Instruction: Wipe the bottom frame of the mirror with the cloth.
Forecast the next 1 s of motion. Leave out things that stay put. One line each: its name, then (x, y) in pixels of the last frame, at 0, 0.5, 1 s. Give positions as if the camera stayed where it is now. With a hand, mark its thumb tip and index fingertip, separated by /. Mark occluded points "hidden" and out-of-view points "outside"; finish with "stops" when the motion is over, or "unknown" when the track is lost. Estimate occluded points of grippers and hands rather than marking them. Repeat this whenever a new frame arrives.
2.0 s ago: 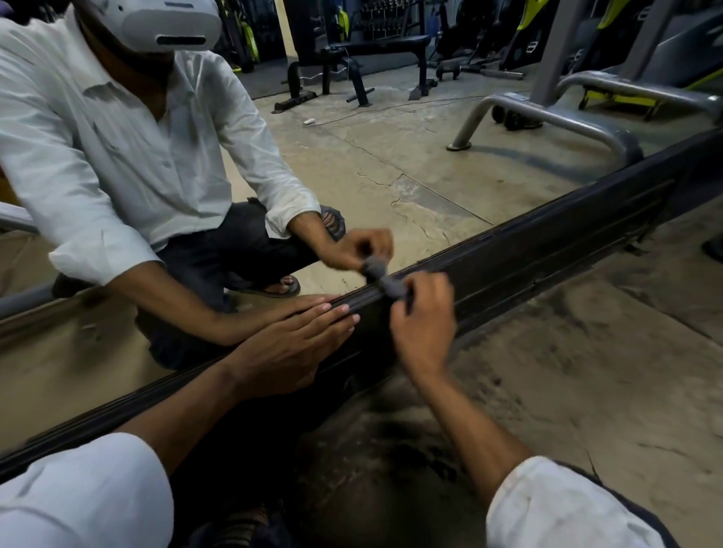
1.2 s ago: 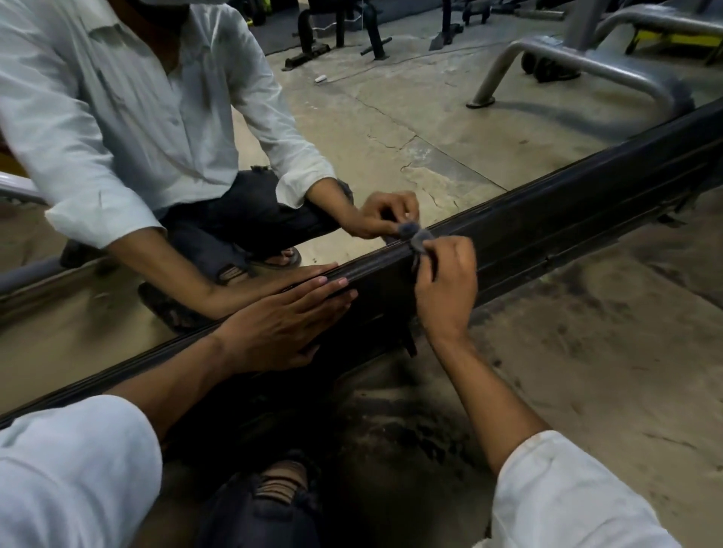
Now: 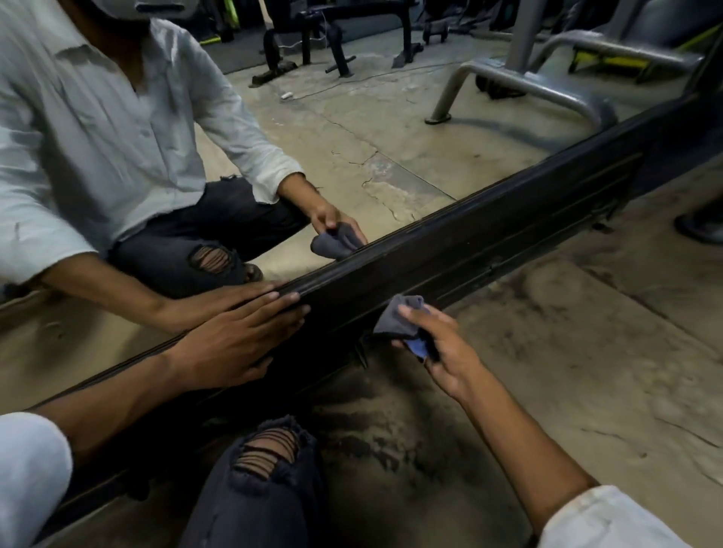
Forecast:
grey cleaning cloth: (401, 321) (382, 264) (337, 305)
right hand: (399, 310)/(395, 306) (392, 283)/(390, 249) (338, 313)/(337, 302)

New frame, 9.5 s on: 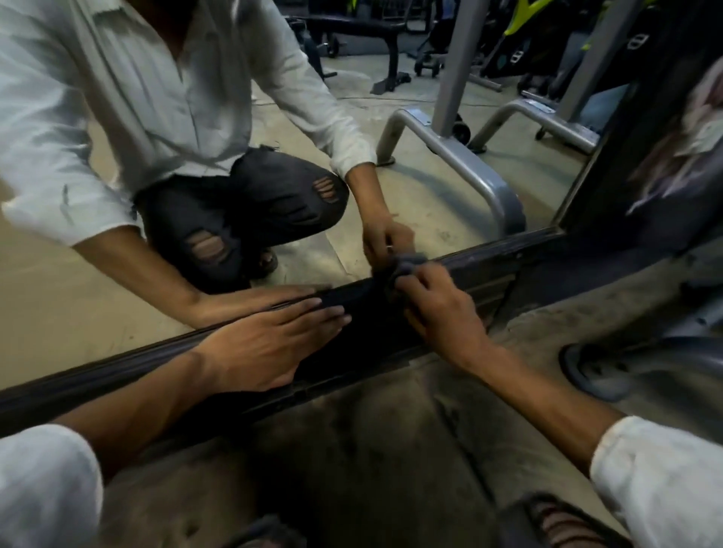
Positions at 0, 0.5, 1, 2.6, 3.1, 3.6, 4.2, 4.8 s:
grey cleaning cloth: (402, 275) (415, 277) (425, 260) (537, 239) (543, 238) (563, 238) (568, 250) (589, 251)
left hand: (299, 356)/(339, 310) (298, 348)/(341, 308) (343, 332)/(389, 293) unknown
right hand: (407, 302)/(401, 283) (397, 317)/(380, 307) (435, 270)/(433, 262) (537, 251)/(543, 242) (535, 250)/(542, 246) (562, 249)/(569, 244) (566, 247)/(563, 252) (597, 237)/(593, 233)

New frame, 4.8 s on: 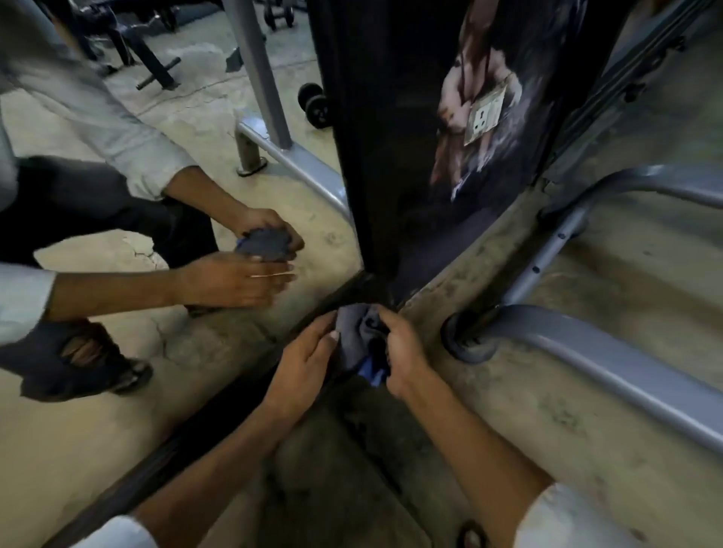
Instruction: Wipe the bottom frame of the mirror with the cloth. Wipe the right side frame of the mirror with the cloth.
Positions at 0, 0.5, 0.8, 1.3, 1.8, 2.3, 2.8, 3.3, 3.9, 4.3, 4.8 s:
grey cleaning cloth: (360, 338) outside hidden hidden hidden hidden hidden hidden hidden hidden hidden
left hand: (335, 329)/(346, 320) outside unknown
right hand: (370, 314)/(360, 321) outside unknown

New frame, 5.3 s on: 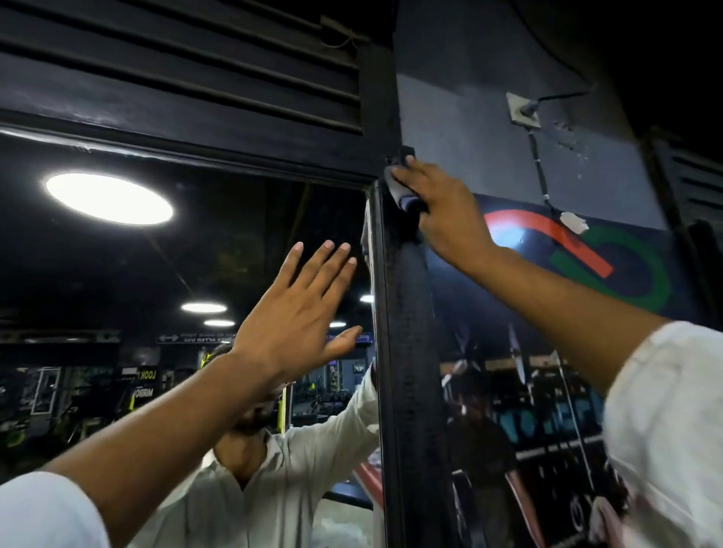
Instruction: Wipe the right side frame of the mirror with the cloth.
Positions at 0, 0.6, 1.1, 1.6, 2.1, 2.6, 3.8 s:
grey cleaning cloth: (402, 191) (385, 277) (409, 381) outside outside outside outside
left hand: (360, 326)/(347, 258) (369, 374)/(351, 302) (382, 482)/(366, 380) (375, 541)/(357, 432) outside/(354, 474) outside/(357, 523) outside
right hand: (404, 205)/(396, 180) (401, 301)/(383, 259) (422, 394)/(402, 358) outside outside outside outside

